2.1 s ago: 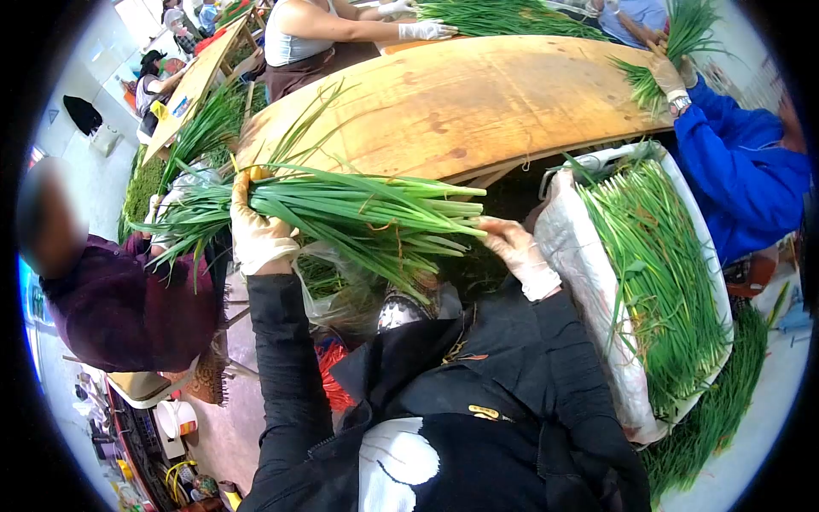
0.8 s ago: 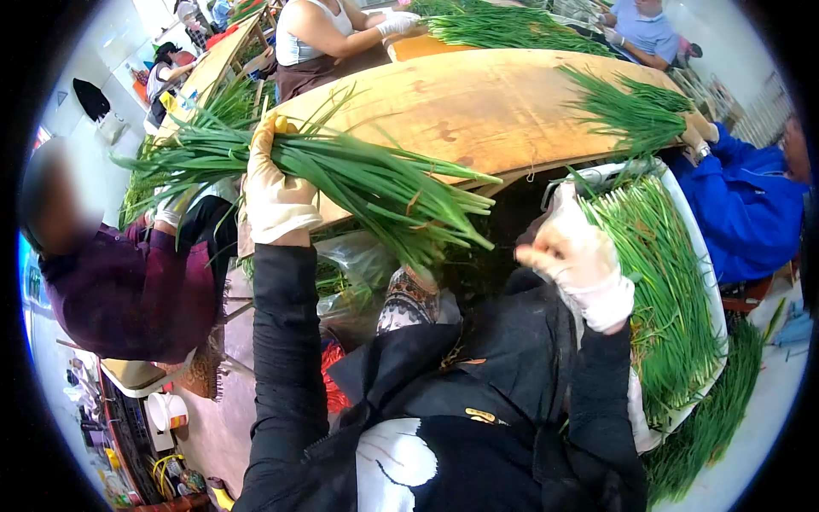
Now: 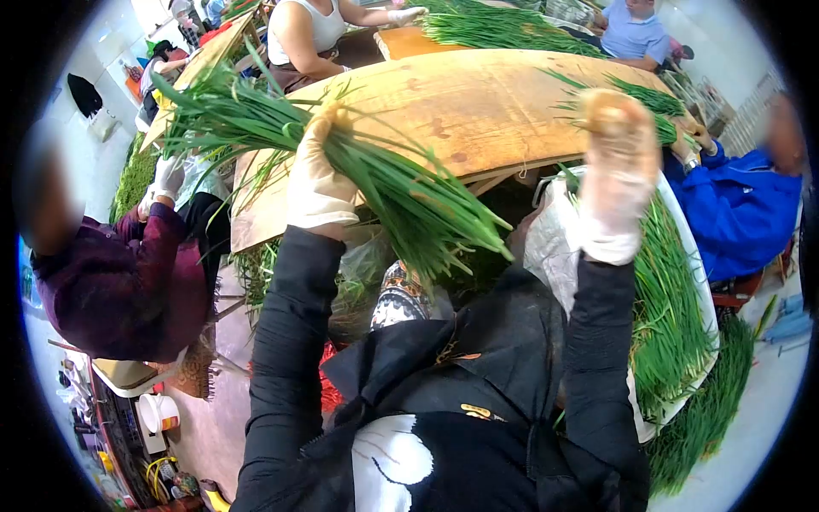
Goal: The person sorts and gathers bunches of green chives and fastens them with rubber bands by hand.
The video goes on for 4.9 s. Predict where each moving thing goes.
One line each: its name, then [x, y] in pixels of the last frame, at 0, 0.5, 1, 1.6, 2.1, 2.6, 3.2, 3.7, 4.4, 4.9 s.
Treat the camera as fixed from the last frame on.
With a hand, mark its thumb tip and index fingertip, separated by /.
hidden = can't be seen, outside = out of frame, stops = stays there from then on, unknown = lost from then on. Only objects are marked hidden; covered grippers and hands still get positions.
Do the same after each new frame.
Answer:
large bunch of green chives: [352, 164] [344, 165] [358, 168] [329, 178] [334, 178] [573, 145] [605, 236] [607, 254] [576, 194] [604, 126]
left hand: [327, 115]/[333, 105] [308, 117]/[314, 107] [318, 115]/[325, 111] [241, 131]/[257, 126] [257, 120]/[271, 117] [571, 181]/[541, 121] [460, 232]/[449, 206] [483, 303]/[486, 298] [489, 318]/[536, 274] [482, 152]/[476, 122]
right hand: [617, 128]/[608, 114] [475, 254]/[480, 221] [528, 163]/[509, 163] [519, 276]/[531, 241] [533, 267]/[518, 230] [485, 210]/[521, 157] [644, 217]/[639, 193] [646, 243]/[654, 228] [598, 197]/[581, 152] [613, 76]/[580, 56]

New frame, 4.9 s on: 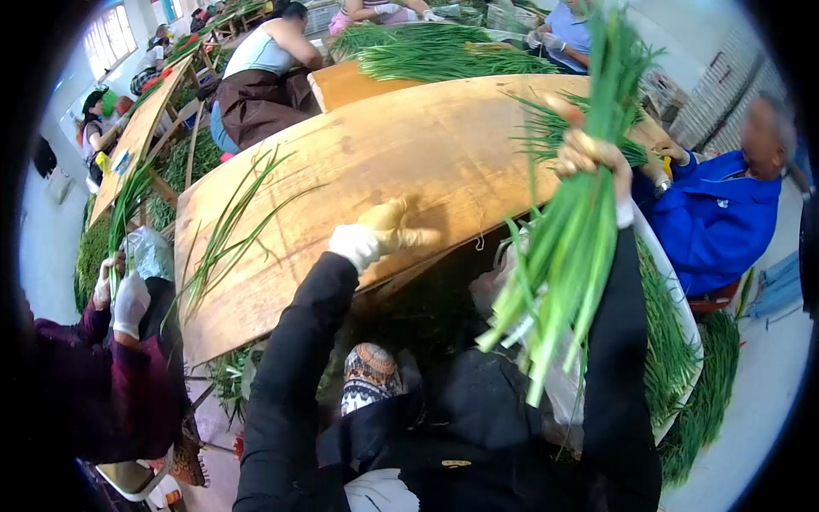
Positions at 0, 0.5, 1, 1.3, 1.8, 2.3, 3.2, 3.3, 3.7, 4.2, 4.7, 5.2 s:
large bunch of green chives: [582, 211] [583, 230] [410, 158] [415, 169] [412, 168] [411, 156] [406, 175] [415, 187] [415, 208] [398, 197] [421, 189] [424, 198]
small bunch of green chives: hidden hidden hidden hidden hidden hidden hidden hidden hidden hidden [356, 262] [338, 261]
left hand: [432, 237]/[422, 194] [482, 335]/[496, 273] [398, 237]/[374, 204] [380, 236]/[348, 196] [376, 233]/[351, 197] [377, 231]/[349, 200] [422, 234]/[418, 232] [424, 237]/[429, 230] [392, 299]/[408, 293] [386, 307]/[401, 296] [389, 321]/[394, 306] [366, 311]/[378, 307]
right hand: [598, 145]/[551, 110] [605, 217]/[563, 171] [469, 186]/[471, 188] [441, 344]/[445, 346] [433, 346]/[434, 346] [427, 327]/[428, 330] [408, 224]/[436, 189] [433, 224]/[445, 188] [494, 211]/[507, 175] [475, 217]/[466, 189] [450, 268]/[473, 240] [476, 374]/[475, 368]

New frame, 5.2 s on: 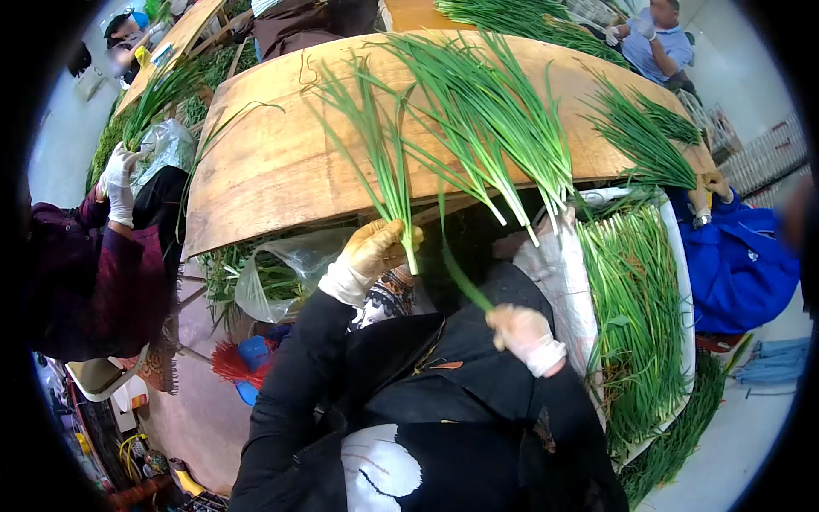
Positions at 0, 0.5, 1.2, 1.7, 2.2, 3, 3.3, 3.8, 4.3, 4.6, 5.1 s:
large bunch of green chives: [493, 125] [503, 116] [566, 130] stops
small bunch of green chives: [384, 166] [386, 153] [424, 164] [441, 160] [409, 149] [389, 157] [415, 167] [414, 174] [413, 163] [427, 165] [407, 164]
single chive leaf: hidden hidden hidden [492, 172] [491, 334] stops
left hand: [400, 226]/[412, 227] [403, 230]/[426, 217] [463, 218]/[472, 214] [466, 217]/[479, 212] [405, 199]/[427, 205] [434, 224]/[448, 219] [445, 229]/[458, 225] [448, 234]/[447, 232] [458, 231]/[466, 216] [455, 239]/[462, 229] [443, 242]/[452, 227]
right hand: [492, 328]/[491, 322] [509, 197]/[512, 195] [508, 213]/[490, 231] [472, 232]/[472, 247] [479, 334]/[490, 334] [476, 237]/[459, 227] [465, 266]/[444, 274] [496, 234]/[506, 222] [480, 263]/[467, 264] [466, 253]/[469, 257] [500, 321]/[512, 329]

